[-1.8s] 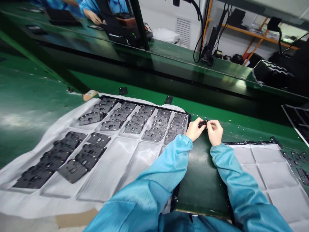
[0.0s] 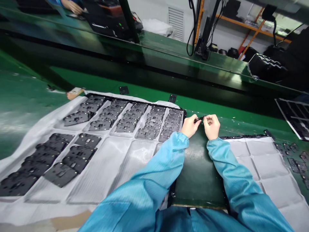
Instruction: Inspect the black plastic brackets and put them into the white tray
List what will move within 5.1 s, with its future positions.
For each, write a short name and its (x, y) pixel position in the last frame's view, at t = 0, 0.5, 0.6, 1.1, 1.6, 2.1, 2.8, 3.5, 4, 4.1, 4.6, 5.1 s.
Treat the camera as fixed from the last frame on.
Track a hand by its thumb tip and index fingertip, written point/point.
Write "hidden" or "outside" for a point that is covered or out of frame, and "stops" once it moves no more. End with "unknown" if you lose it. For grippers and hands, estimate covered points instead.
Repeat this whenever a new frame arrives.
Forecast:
left hand: (200, 121)/(197, 123) (199, 118)/(195, 121) (199, 119)/(195, 121) (203, 122)/(197, 123) (203, 122)/(198, 123) (204, 122)/(198, 124) (204, 122)/(199, 123) (205, 123)/(199, 123) (205, 124)/(200, 123) (203, 120)/(200, 119) (196, 115)/(197, 115) (195, 116)/(197, 115)

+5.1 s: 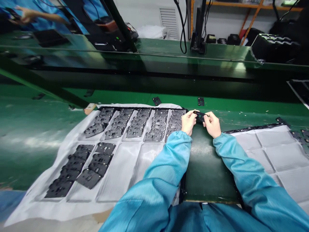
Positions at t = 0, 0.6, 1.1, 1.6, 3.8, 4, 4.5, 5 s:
black plastic bracket: (200, 117) (201, 116) (201, 116) (200, 117) (93, 182) stops
black plastic bracket: (201, 101) (201, 101) (201, 101) (201, 101) (203, 107) (192, 119) (195, 117) (197, 120)
left hand: (197, 114)/(198, 112) (198, 113)/(198, 110) (198, 117)/(198, 110) (196, 112)/(197, 112) (173, 127)/(176, 134) (205, 119)/(202, 120) (200, 118)/(199, 116) (202, 121)/(202, 118)
right hand: (204, 116)/(204, 118) (206, 115)/(205, 117) (206, 115)/(205, 117) (205, 115)/(204, 118) (202, 98)/(205, 95) (207, 105)/(205, 103) (205, 115)/(205, 115) (209, 115)/(208, 119)

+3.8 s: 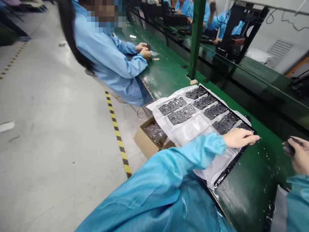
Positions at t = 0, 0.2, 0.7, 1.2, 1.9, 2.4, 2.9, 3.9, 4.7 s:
black plastic bracket: (289, 148) (281, 148) (280, 149) (283, 154) (282, 154) (288, 155) (288, 157) (285, 155) (279, 152)
left hand: (260, 140)/(254, 146) (287, 159)/(280, 156) (269, 151)/(267, 149) (271, 156)/(271, 154) (270, 155)/(270, 154) (270, 156)/(268, 155) (270, 158)/(269, 157) (271, 155)/(270, 156) (266, 146)/(266, 148)
right hand: (286, 139)/(289, 138) (289, 148)/(286, 145) (275, 154)/(272, 154) (279, 158)/(273, 159) (278, 158)/(272, 159) (282, 159)/(278, 160) (290, 163)/(287, 163) (280, 157)/(275, 155) (275, 155)/(271, 156)

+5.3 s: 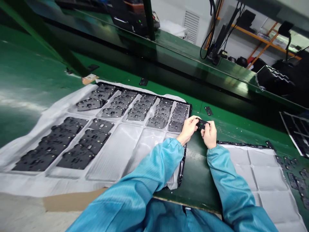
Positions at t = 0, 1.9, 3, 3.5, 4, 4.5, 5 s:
black plastic bracket: (202, 124) (52, 158) (123, 131) (125, 130) stops
black plastic bracket: (209, 111) (209, 111) hidden hidden hidden (188, 123) (199, 125)
left hand: (199, 120)/(201, 120) (37, 155)/(30, 149) (121, 134)/(118, 124) (155, 136)/(162, 133) (199, 128)/(201, 125) (198, 126)/(200, 123) (199, 129)/(200, 127)
right hand: (207, 124)/(206, 126) (199, 127)/(199, 126) unknown

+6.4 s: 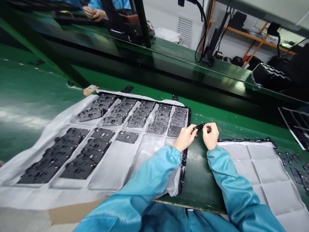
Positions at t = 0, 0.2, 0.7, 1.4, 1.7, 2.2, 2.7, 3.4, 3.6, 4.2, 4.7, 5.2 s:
left hand: (198, 130)/(199, 129) (198, 131)/(199, 129) (197, 132)/(200, 129) (195, 128)/(195, 125) (191, 124)/(194, 125) (190, 125)/(193, 125) (192, 126)/(195, 125) (192, 124)/(193, 124) stops
right hand: (206, 127)/(205, 128) (205, 126)/(205, 128) (206, 127)/(205, 129) (201, 127)/(200, 125) (196, 130)/(197, 130) (195, 130)/(195, 131) (195, 130)/(196, 131) (195, 130)/(195, 131) (195, 130)/(196, 132) (195, 131)/(196, 133) (195, 130)/(196, 132) (193, 133)/(193, 132)

